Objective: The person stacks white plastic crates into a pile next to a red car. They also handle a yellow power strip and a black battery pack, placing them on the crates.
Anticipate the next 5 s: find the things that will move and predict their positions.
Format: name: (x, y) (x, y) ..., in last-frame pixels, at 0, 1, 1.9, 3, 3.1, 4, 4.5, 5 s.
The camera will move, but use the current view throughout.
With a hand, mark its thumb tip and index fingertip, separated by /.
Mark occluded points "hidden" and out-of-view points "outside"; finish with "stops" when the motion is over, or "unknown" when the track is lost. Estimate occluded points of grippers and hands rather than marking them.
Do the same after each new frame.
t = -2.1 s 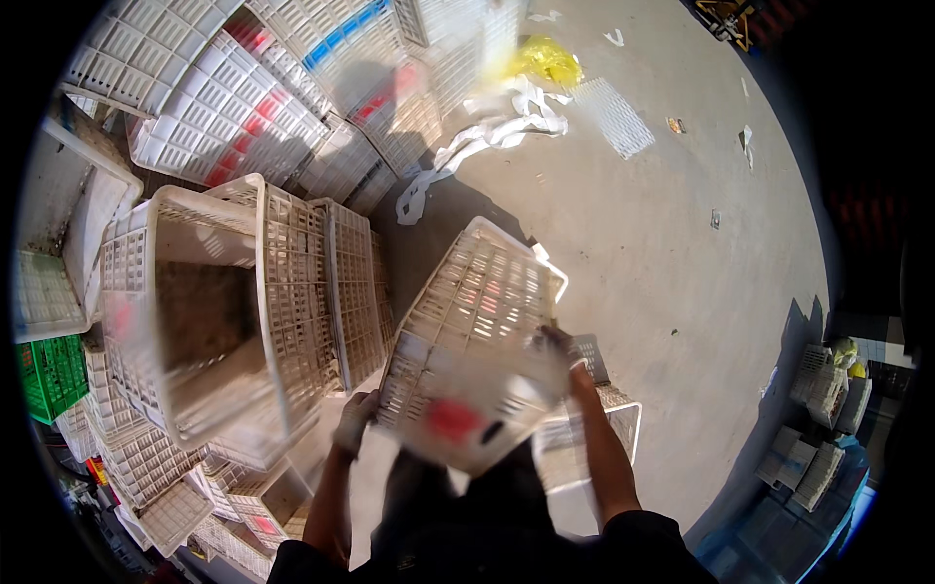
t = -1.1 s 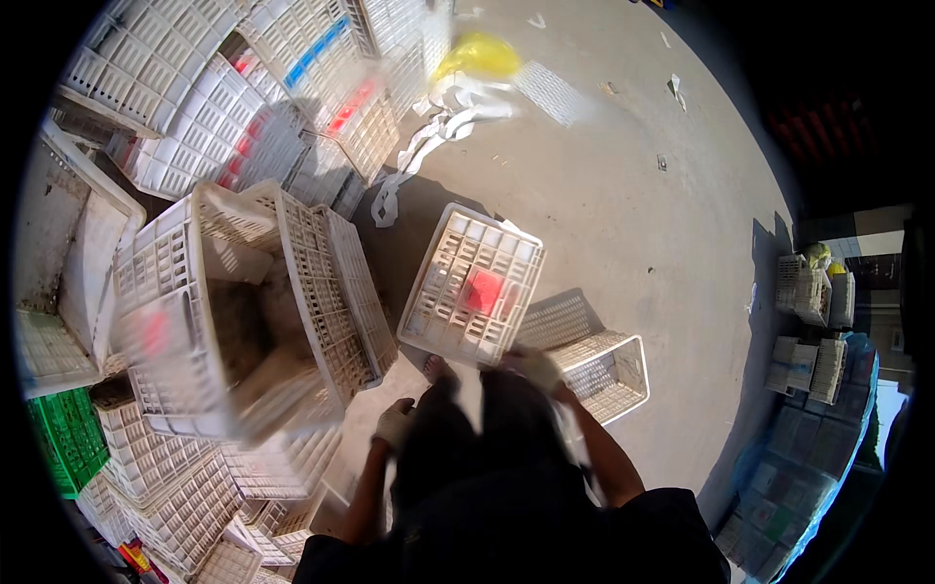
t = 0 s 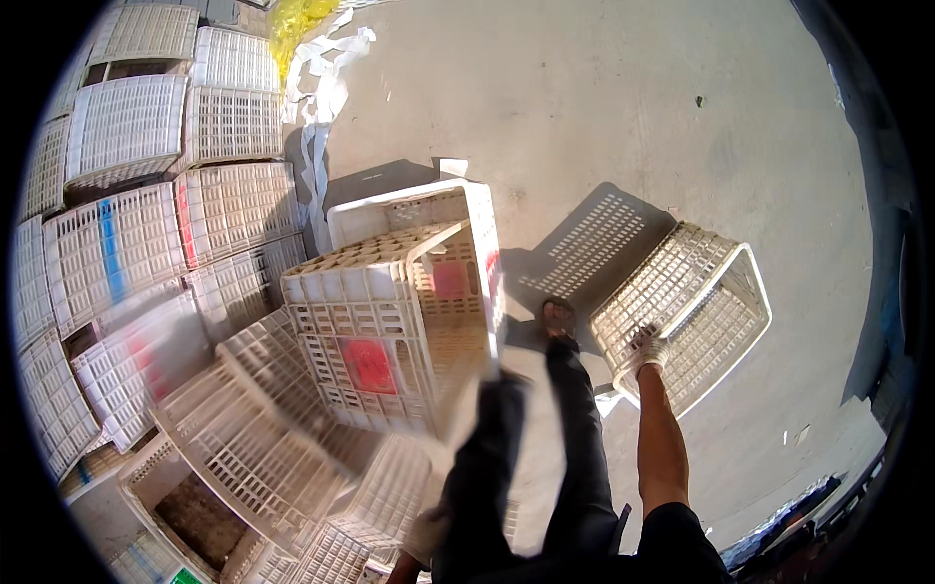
white plastic lattice crate: (684, 318) (361, 313) (300, 180) (300, 180) (300, 180) (300, 180) hidden hidden
left hand: (449, 518)/(451, 508) (247, 528)/(239, 494) (425, 480)/(421, 460) (486, 484)/(482, 475) (508, 482)/(502, 474) (602, 559)/(602, 549) (630, 565)/(634, 556) outside
right hand: (638, 334)/(646, 322) (467, 480)/(454, 440) (479, 460)/(481, 448) (401, 235)/(404, 234) (387, 229)/(389, 229) (444, 486)/(445, 476) (456, 574)/(455, 566) outside

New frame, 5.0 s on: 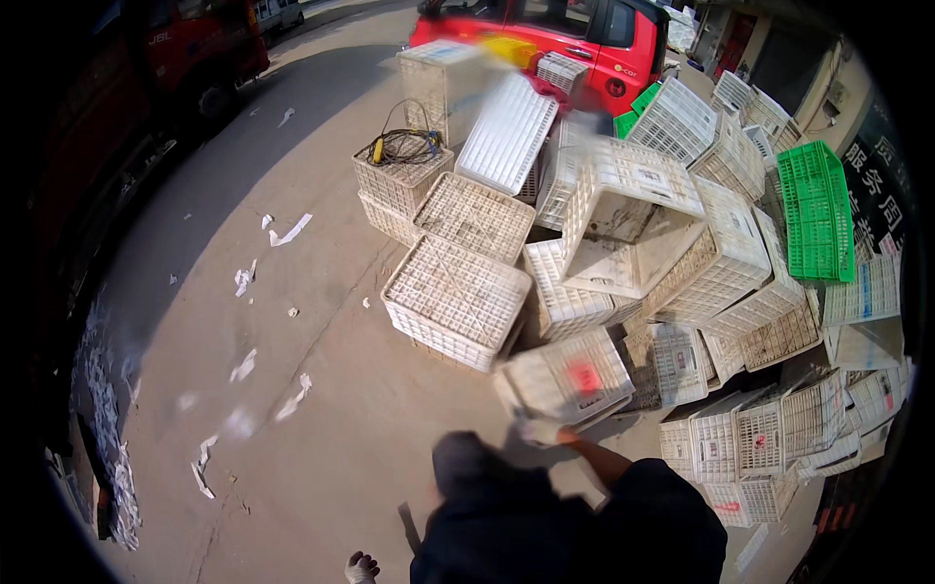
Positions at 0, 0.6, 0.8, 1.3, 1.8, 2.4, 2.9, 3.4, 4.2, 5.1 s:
yellow power strip: (378, 149) (378, 149) (378, 149) (378, 149) (381, 153) (372, 130) (363, 121) (393, 112) (440, 84) (459, 98)
black battery pack plug and cable: hidden (552, 158) (552, 158) (552, 158) (552, 158) (552, 158) (552, 158) (552, 158) (552, 158) (545, 200)
left hand: (364, 555)/(358, 549) (308, 459)/(308, 458) (291, 428)/(291, 428) (236, 316)/(238, 319) (246, 292)/(252, 296) (276, 233)/(279, 235) (323, 149)/(332, 148) (385, 123)/(409, 113) (433, 83)/(443, 100) (456, 91)/(463, 111)
right hand: (521, 436)/(526, 438) (433, 333)/(439, 337) (401, 279)/(410, 279) (373, 187)/(394, 180) (378, 166)/(390, 164) (370, 140)/(379, 139) (359, 129)/(374, 135) (394, 116)/(407, 131) (505, 187)/(515, 201) (531, 210)/(534, 216)

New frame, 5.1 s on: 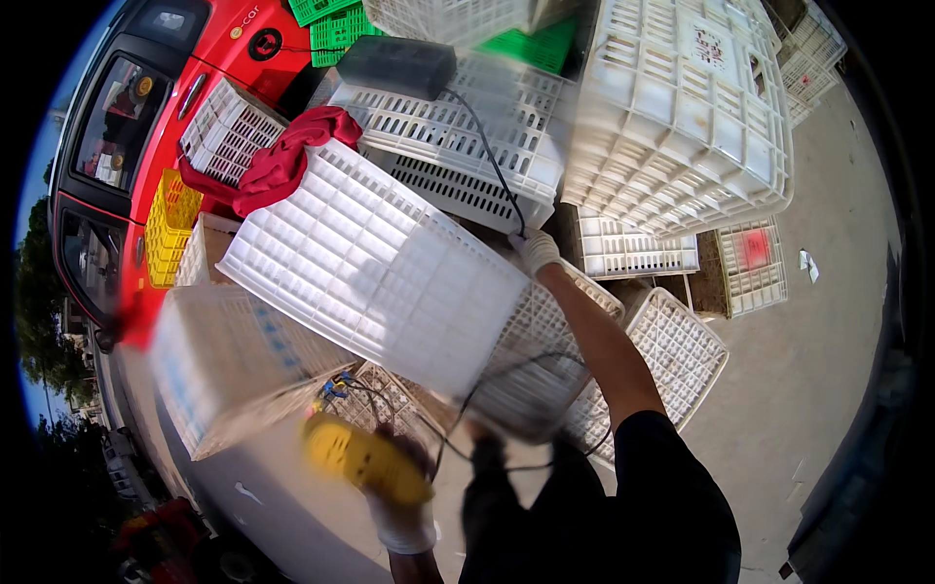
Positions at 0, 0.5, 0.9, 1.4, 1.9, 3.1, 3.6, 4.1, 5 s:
yellow power strip: (365, 458) (379, 413) (429, 410) (432, 415) (441, 427) (429, 422) (398, 433) (417, 408) (512, 413)
black battery pack plug and cable: (514, 216) (519, 239) (453, 312) (496, 369) (499, 450) (416, 437) (396, 438) (426, 390) (519, 435)
left hand: (363, 484)/(389, 430) (382, 410)/(420, 356) (419, 381)/(482, 345) (430, 385)/(484, 349) (453, 413)/(489, 365) (464, 407)/(489, 370) (396, 398)/(457, 355) (405, 388)/(452, 357) (528, 431)/(514, 350)
right hand: (510, 241)/(515, 235) (521, 179)/(520, 212) (450, 215)/(452, 235) (505, 395)/(503, 383) (614, 338)/(588, 334) (536, 343)/(521, 338) (485, 364)/(492, 346) (467, 339)/(471, 336) (526, 442)/(548, 368)

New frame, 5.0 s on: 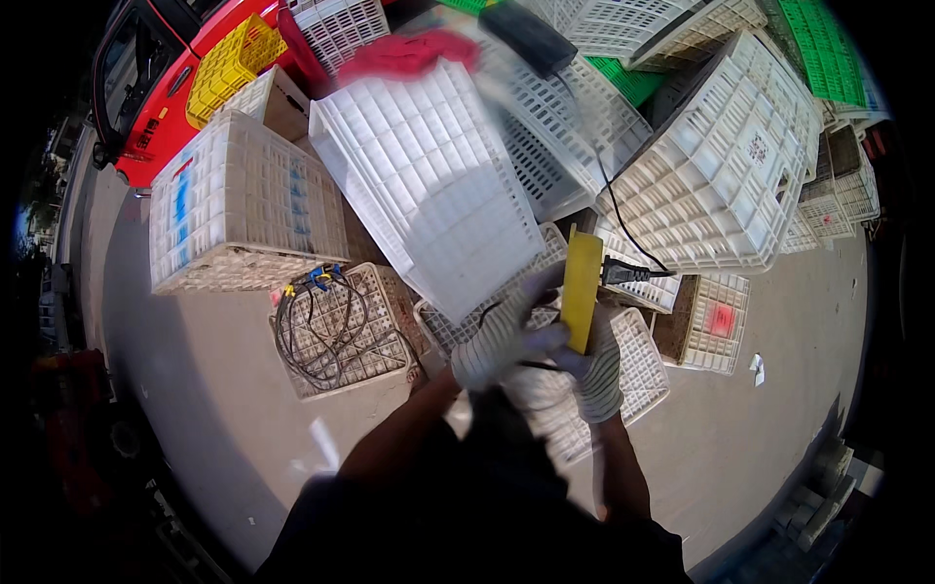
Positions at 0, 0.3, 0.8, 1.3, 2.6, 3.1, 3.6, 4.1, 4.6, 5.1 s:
yellow power strip: (580, 289) (586, 329) (530, 330) (520, 373) (806, 282) (824, 49) (824, 104) (791, 101) (800, 114) (807, 121)
coiled black extension cord: (324, 327) (324, 327) (322, 328) (326, 324) (418, 558) outside (675, 572) (792, 425) (827, 417) (819, 465)
black battery pack plug and cable: (622, 272) (612, 293) (479, 270) (485, 292) (868, 344) hidden (841, 102) (801, 88) stops
left hand: (556, 331)/(552, 274) (376, 359)/(364, 340) (359, 365)/(332, 345) (340, 363)/(336, 354) outside outside outside (786, 486)/(755, 466) (812, 455)/(783, 438) (803, 506)/(785, 483)
right hand: (543, 345)/(569, 300) (582, 377)/(587, 328) (580, 370)/(584, 322) (570, 422)/(580, 361) (816, 300)/(794, 273) (848, 85)/(833, 53) (827, 122)/(829, 95) (790, 115)/(794, 94) (801, 132)/(811, 119) (760, 343)/(751, 333)

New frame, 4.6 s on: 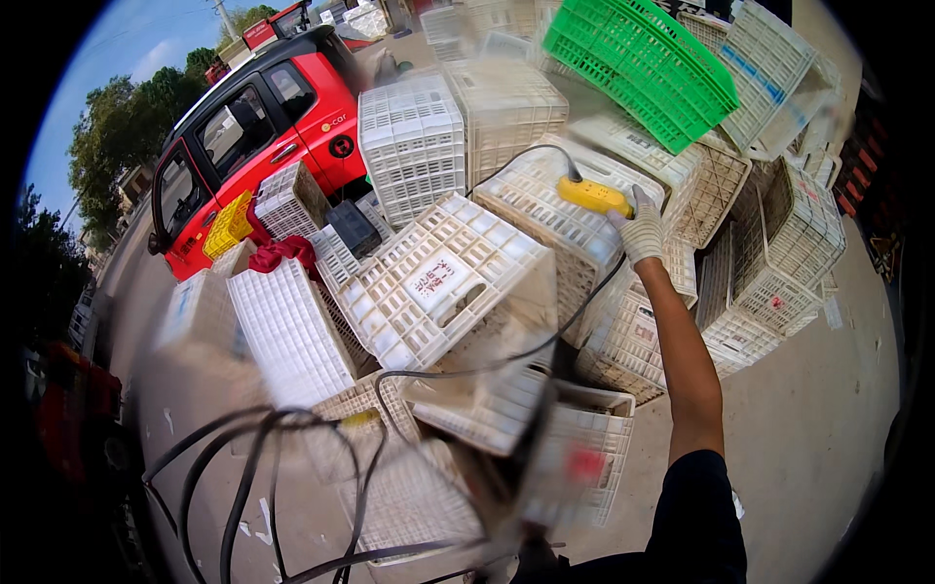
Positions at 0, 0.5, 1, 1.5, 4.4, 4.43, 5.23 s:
coiled black extension cord: (270, 489) (329, 570) outside outside hidden hidden (867, 197)
left hand: (315, 559)/(324, 533) outside outside unknown
right hand: (612, 217)/(635, 190) (567, 490)/(561, 479) outside outside unknown

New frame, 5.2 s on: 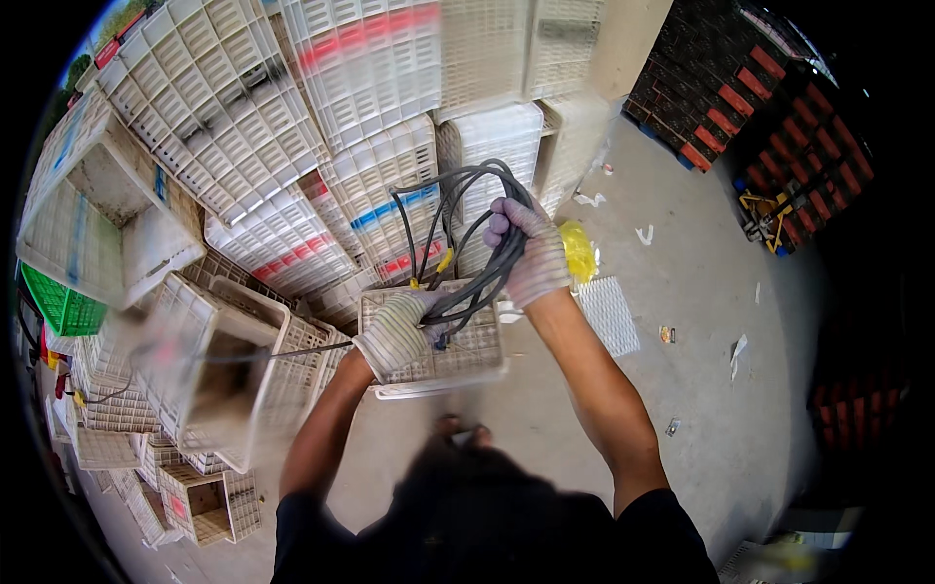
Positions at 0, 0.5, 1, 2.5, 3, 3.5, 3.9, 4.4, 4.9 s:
coiled black extension cord: (467, 248) (423, 266) (503, 257) (700, 188) (693, 189) (641, 186) (663, 144) (697, 135) hidden
left hand: (440, 323)/(448, 293) (385, 213)/(393, 193) (451, 237)/(452, 215) (556, 165)/(552, 153) (605, 140)/(596, 131) (606, 147)/(602, 139) (554, 114)/(542, 103) (567, 151)/(551, 145) (692, 107)/(681, 100)
right hand: (514, 200)/(507, 188) (508, 297)/(501, 288) (595, 280)/(584, 281) (840, 214)/(832, 205) (761, 169)/(753, 169) (667, 159)/(664, 157) (732, 137)/(731, 137) (735, 116)/(735, 115) (696, 93)/(691, 93)

